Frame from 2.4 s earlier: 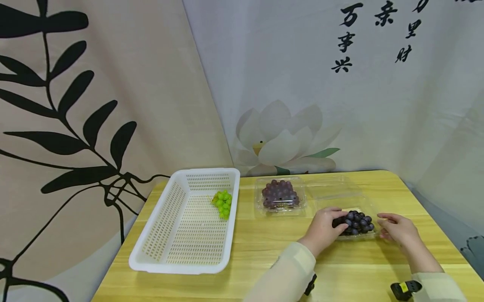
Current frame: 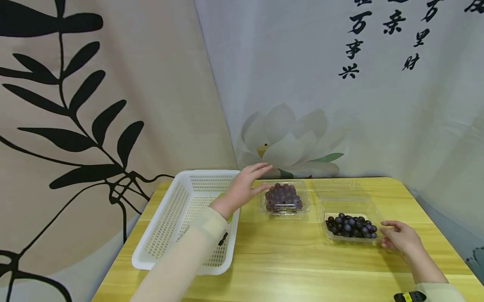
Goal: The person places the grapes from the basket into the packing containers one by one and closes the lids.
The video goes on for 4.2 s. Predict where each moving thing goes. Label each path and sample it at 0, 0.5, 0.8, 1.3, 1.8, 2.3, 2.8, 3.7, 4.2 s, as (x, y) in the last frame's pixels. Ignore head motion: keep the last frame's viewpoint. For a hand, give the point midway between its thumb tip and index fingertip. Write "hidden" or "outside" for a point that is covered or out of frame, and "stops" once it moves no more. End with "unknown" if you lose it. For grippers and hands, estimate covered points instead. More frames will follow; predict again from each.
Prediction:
bunch of green grapes: (227, 205) (227, 205) (227, 205) (227, 205) (227, 208) (222, 208) (221, 209) (216, 198) (216, 190)
left hand: (267, 177) (229, 176) (218, 184) (220, 199) (221, 205) (219, 207) (217, 207) (211, 196) (211, 188)

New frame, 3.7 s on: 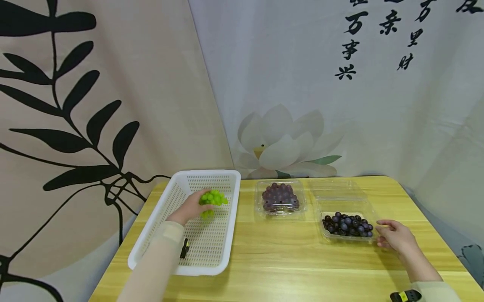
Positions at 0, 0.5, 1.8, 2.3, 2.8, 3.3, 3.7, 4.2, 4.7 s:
bunch of green grapes: (213, 199) (213, 190) (247, 173) (267, 172) (287, 174) (302, 180) (317, 185) (332, 192) (336, 201)
left hand: (208, 197) (208, 188) (240, 171) (259, 171) (279, 173) (296, 179) (311, 184) (325, 190) (329, 198)

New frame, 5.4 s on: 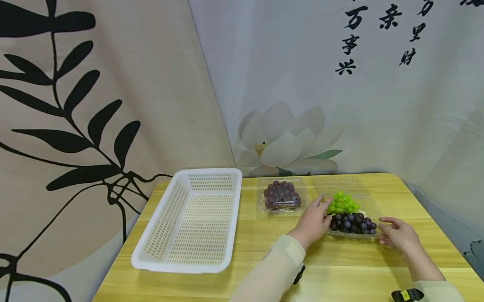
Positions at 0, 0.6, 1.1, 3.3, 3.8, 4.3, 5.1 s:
left hand: (328, 206) (315, 216) (320, 219) stops
right hand: (375, 221) (361, 205) (340, 200) (362, 186) (364, 191) (366, 176) (383, 188)

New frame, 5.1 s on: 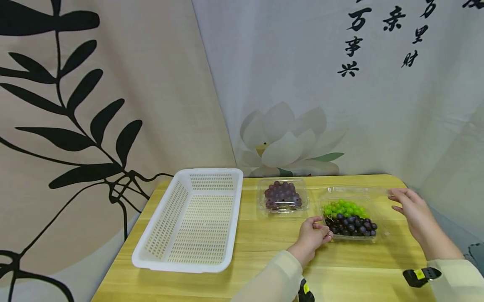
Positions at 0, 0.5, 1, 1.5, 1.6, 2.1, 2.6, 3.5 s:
left hand: (322, 223) (317, 217) (320, 216) (322, 221) (322, 221) (324, 227) (327, 232) (329, 236)
right hand: (384, 190) (385, 209) (382, 231) (380, 235) (380, 235) (383, 224) (376, 220) (383, 237)

